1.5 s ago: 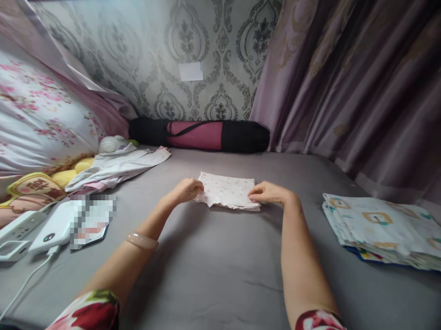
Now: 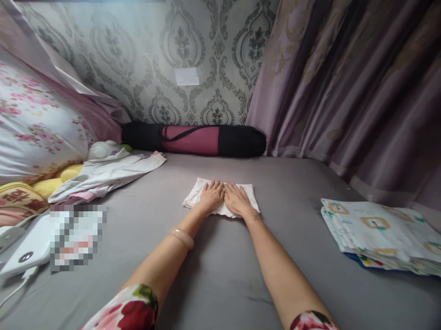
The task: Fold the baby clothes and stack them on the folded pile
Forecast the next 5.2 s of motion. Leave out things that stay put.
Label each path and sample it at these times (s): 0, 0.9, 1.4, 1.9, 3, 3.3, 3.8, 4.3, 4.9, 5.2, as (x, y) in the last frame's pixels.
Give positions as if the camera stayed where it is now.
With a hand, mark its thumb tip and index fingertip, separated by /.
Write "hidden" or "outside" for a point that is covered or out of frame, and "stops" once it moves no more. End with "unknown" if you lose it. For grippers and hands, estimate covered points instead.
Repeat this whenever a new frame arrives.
left hand: (224, 192)/(223, 185) (208, 190)/(207, 185) (200, 189)/(202, 183) (196, 189)/(199, 185) (186, 186)/(192, 181) (186, 187)/(191, 181) (186, 187)/(191, 181) (189, 187)/(194, 179) (208, 194)/(213, 190) (216, 194)/(213, 186)
right hand: (226, 194)/(225, 185) (236, 191)/(242, 184) (237, 190)/(244, 183) (238, 192)/(244, 185) (213, 192)/(219, 184) (200, 191)/(206, 182) (192, 188)/(198, 179) (198, 183)/(201, 177) (215, 197)/(219, 187) (223, 195)/(227, 186)

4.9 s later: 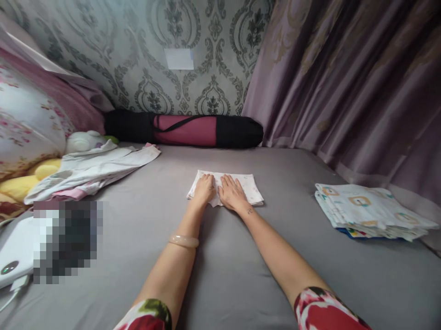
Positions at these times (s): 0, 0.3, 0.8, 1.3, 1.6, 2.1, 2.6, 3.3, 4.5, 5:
left hand: (211, 185)/(215, 181) (220, 185)/(216, 178) (217, 188)/(213, 180) (156, 214)/(159, 213) (83, 236)/(95, 228) (68, 249)/(81, 238) (97, 227)/(106, 223) (201, 190)/(205, 184) (200, 179)/(198, 175) unknown
right hand: (219, 187)/(221, 177) (227, 185)/(229, 176) (239, 182)/(242, 176) (239, 182)/(242, 177) (239, 182)/(242, 177) (239, 182)/(242, 177) (235, 182)/(237, 176) (241, 181)/(244, 175) (251, 189)/(252, 190) (255, 190)/(257, 191)

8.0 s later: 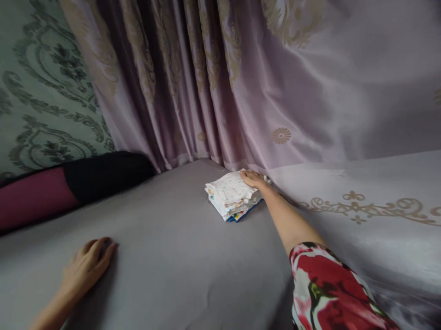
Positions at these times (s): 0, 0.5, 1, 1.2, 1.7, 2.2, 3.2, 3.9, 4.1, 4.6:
folded pale pink patterned baby garment: (233, 187) (33, 261) stops
left hand: (113, 244)/(111, 241) (95, 253)/(96, 246) (92, 253)/(95, 246) (92, 254)/(95, 246) (94, 253)/(96, 246) (92, 254)/(98, 248) (47, 273)/(67, 260) unknown
right hand: (242, 172)/(242, 172) (220, 182)/(220, 180) (215, 182)/(215, 180) (206, 192)/(206, 183) (212, 197)/(207, 188) (158, 222)/(153, 214) (89, 251)/(84, 253) (86, 254)/(82, 256) stops

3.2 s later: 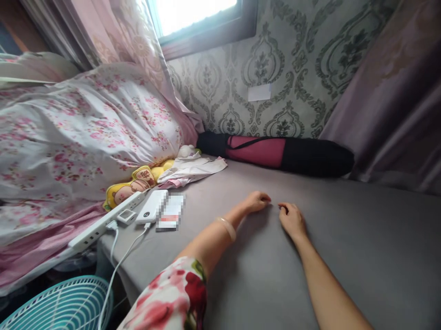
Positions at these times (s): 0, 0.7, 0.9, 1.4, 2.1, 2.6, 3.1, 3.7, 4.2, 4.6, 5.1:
white long-sleeved baby shirt: (192, 170) (192, 168) (193, 168) (193, 165) (243, 165) (271, 166) (269, 172) (297, 210) (289, 222) stops
left hand: (266, 201)/(272, 202) (178, 178)/(181, 173) (182, 177)/(182, 176) (188, 149)/(188, 148) (248, 122)/(248, 122) (282, 126)/(288, 111) (290, 129)/(293, 122) (275, 170)/(267, 173) (279, 178)/(275, 191) (280, 195)/(275, 194) (280, 191)/(274, 195)
right hand: (284, 208)/(277, 205) (282, 208)/(276, 206) (282, 208)/(276, 206) (282, 208)/(276, 206) (283, 196)/(276, 194) (301, 189)/(301, 184) (301, 179)/(302, 182) (386, 194)/(360, 190) (358, 201)/(346, 200) (332, 206)/(329, 206) (338, 204)/(334, 208)

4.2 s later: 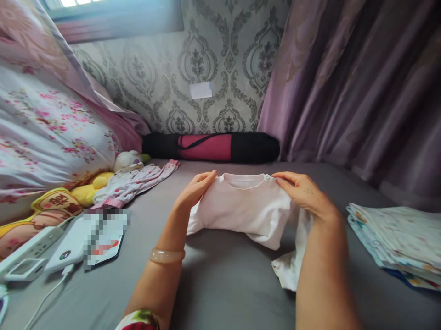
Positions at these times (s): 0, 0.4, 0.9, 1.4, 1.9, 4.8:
white long-sleeved baby shirt: (240, 207) (237, 210) (237, 211) (235, 211) (235, 174) (240, 195)
left hand: (218, 172)/(220, 184) (223, 187)/(221, 186) (219, 183)/(218, 188) (207, 185)/(209, 189) (193, 130)/(193, 133) (118, 127)/(126, 97)
right hand: (275, 179)/(270, 180) (261, 186)/(261, 187) (263, 184)/(263, 188) (279, 194)/(280, 198) (298, 135)/(294, 135) unknown

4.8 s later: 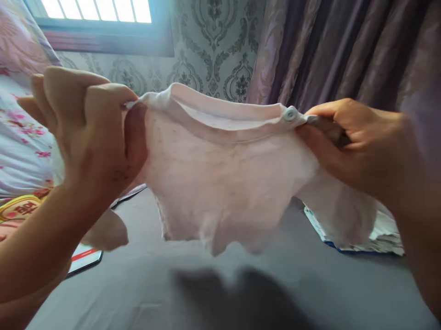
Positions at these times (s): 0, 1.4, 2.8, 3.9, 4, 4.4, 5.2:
white long-sleeved baby shirt: (220, 174) (219, 230) (220, 225) (222, 224) (222, 225) (221, 226) (218, 222)
left hand: (147, 134)/(152, 116) (199, 186)/(198, 187) (224, 193)/(225, 189) (243, 196)/(246, 193) (244, 196)/(245, 192) (250, 199)/(246, 191) (247, 202)/(246, 192)
right hand: (303, 131)/(293, 126) (237, 188)/(238, 189) (265, 210)/(271, 213) (285, 197)/(286, 197) (287, 193)/(288, 192) (293, 199)/(292, 197) (247, 200)/(248, 194)

